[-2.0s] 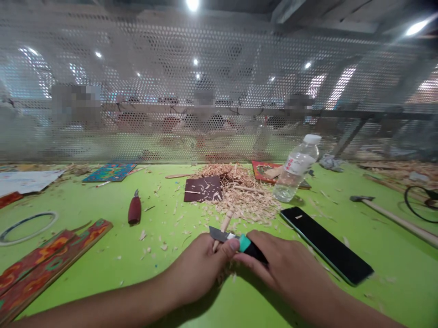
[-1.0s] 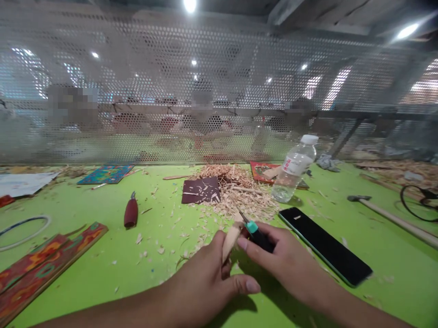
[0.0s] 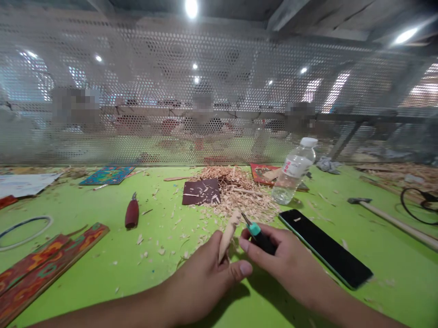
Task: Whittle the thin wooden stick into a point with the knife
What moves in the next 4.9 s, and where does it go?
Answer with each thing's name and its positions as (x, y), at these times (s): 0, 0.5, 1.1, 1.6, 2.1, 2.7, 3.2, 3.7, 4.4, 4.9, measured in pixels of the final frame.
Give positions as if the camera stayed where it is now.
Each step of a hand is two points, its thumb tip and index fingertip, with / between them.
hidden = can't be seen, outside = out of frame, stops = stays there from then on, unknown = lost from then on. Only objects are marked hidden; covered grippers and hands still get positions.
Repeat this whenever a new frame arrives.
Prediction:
black and teal utility knife: (256, 231) (251, 250) (247, 250) (243, 244) (248, 246) (247, 240) (246, 244) (243, 244) (242, 245) (245, 238)
thin wooden stick: (227, 235) (225, 233) (225, 233) (221, 229) (221, 232) (225, 230) (223, 229) (222, 230) (222, 228) (217, 239)
left hand: (254, 266)/(246, 249) (249, 256)/(238, 257) (245, 250)/(235, 270) (237, 240)/(233, 258) (241, 240)/(235, 250) (248, 246)/(238, 255) (244, 246)/(235, 252) (239, 239)/(235, 254) (237, 236)/(230, 255) (239, 232)/(234, 252)
right hand: (241, 242)/(242, 249) (252, 258)/(259, 267) (248, 259)/(252, 258) (253, 251)/(250, 252) (245, 248)/(250, 259) (241, 246)/(246, 256) (239, 252)/(249, 261) (236, 252)/(245, 261) (234, 254)/(241, 256) (237, 247)/(243, 249)

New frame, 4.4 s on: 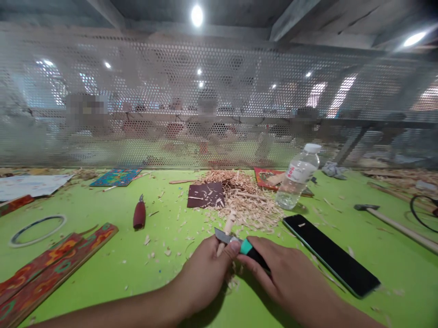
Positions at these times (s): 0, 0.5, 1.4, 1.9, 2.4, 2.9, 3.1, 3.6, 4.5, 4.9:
black and teal utility knife: (246, 248) (249, 241) (253, 241) (258, 237) (250, 251) (248, 251) (248, 250) (247, 251) (249, 246) (250, 248)
thin wooden stick: (227, 231) (222, 241) (234, 242) (228, 243) (228, 236) (227, 235) (227, 234) (227, 234) (223, 238) (224, 239)
left hand: (242, 239)/(234, 258) (243, 235)/(238, 254) (267, 277)/(252, 253) (257, 255)/(243, 264) (252, 255)/(241, 276) (252, 252)/(251, 265) (247, 246)/(244, 267) (243, 244)/(233, 272) (245, 242)/(238, 260) (246, 243)/(241, 263)
right hand: (238, 257)/(245, 259) (241, 249)/(247, 252) (249, 254)/(248, 254) (246, 242)/(255, 254) (240, 258)/(253, 270) (239, 256)/(250, 268) (240, 256)/(247, 265) (240, 258)/(248, 265) (242, 249)/(255, 275) (242, 252)/(254, 272)

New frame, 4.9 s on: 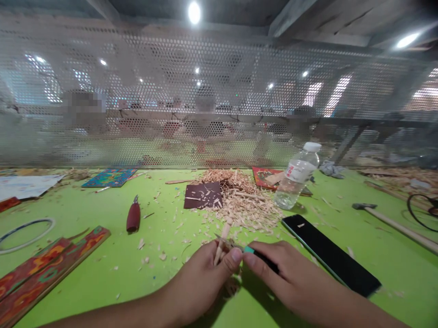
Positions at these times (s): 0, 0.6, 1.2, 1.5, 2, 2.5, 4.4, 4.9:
black and teal utility knife: (249, 251) (251, 251) (249, 254) (247, 253) (248, 258) (250, 267) (252, 267) (256, 239)
thin wooden stick: (222, 242) (224, 239) (226, 243) (226, 242) (229, 241) (226, 248) (234, 242) (226, 246)
left hand: (245, 247)/(239, 267) (246, 249)/(243, 268) (246, 250)/(244, 276) (245, 252)/(239, 273) (244, 261)/(233, 276) (249, 257)/(244, 275) (239, 247)/(244, 272) (241, 252)/(241, 260)
right hand: (241, 256)/(253, 276) (241, 258)/(255, 274) (242, 249)/(260, 283) (239, 256)/(264, 280) (240, 255)/(263, 286) (238, 246)/(262, 292) (242, 248)/(259, 292) (242, 245)/(256, 260)

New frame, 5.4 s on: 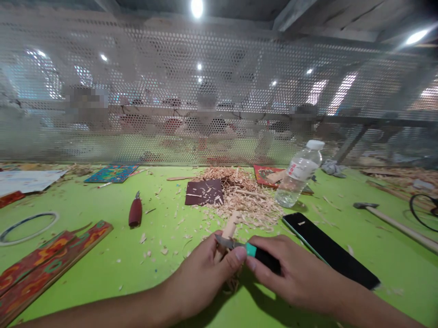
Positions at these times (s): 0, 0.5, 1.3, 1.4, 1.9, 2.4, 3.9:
black and teal utility knife: (251, 250) (246, 248) (244, 248) (245, 249) (248, 250) (249, 251) (254, 265)
thin wooden stick: (227, 233) (225, 230) (223, 228) (224, 227) (223, 229) (223, 234) (223, 244)
left hand: (247, 248)/(242, 255) (242, 242)/(235, 265) (239, 239)/(235, 257) (241, 239)/(236, 256) (245, 239)/(236, 259) (244, 242)/(236, 263) (244, 240)/(245, 262)
right hand: (245, 260)/(256, 271) (240, 257)/(245, 264) (237, 259)/(244, 261) (237, 258)/(246, 263) (239, 258)/(252, 275) (239, 256)/(246, 275) (244, 244)/(254, 290)

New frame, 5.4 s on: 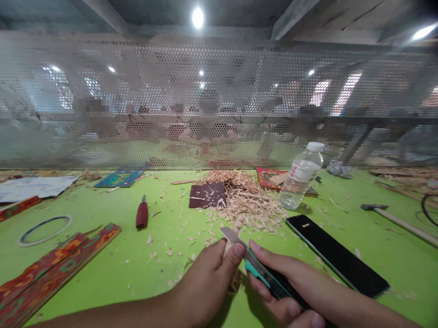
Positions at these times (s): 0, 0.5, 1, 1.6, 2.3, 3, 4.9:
black and teal utility knife: (258, 266) (266, 251) (264, 235) (256, 248) (251, 250) (253, 248) (262, 255)
right hand: (249, 248)/(259, 292) (255, 238)/(265, 274) (246, 235)/(265, 267) (247, 256)/(264, 271) (245, 260)/(253, 264) (241, 250)/(262, 274) (250, 234)/(266, 281)

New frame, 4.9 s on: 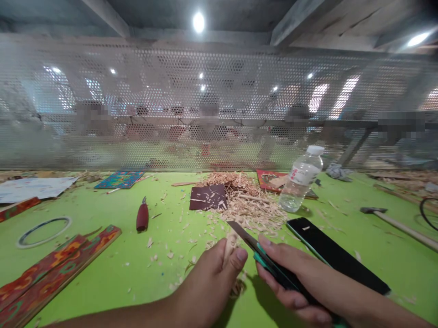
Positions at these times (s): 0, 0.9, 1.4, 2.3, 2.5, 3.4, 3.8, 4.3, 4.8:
black and teal utility knife: (264, 258) (256, 255) (259, 271) (261, 259) (257, 262) (259, 268) (262, 256) (260, 258) (258, 258)
right hand: (251, 237)/(267, 284) (245, 258)/(275, 285) (246, 247)/(264, 298) (248, 240)/(265, 289) (246, 249)/(266, 295) (249, 250)/(262, 298) (251, 244)/(276, 287) (244, 266)/(275, 281) (245, 265)/(261, 282)

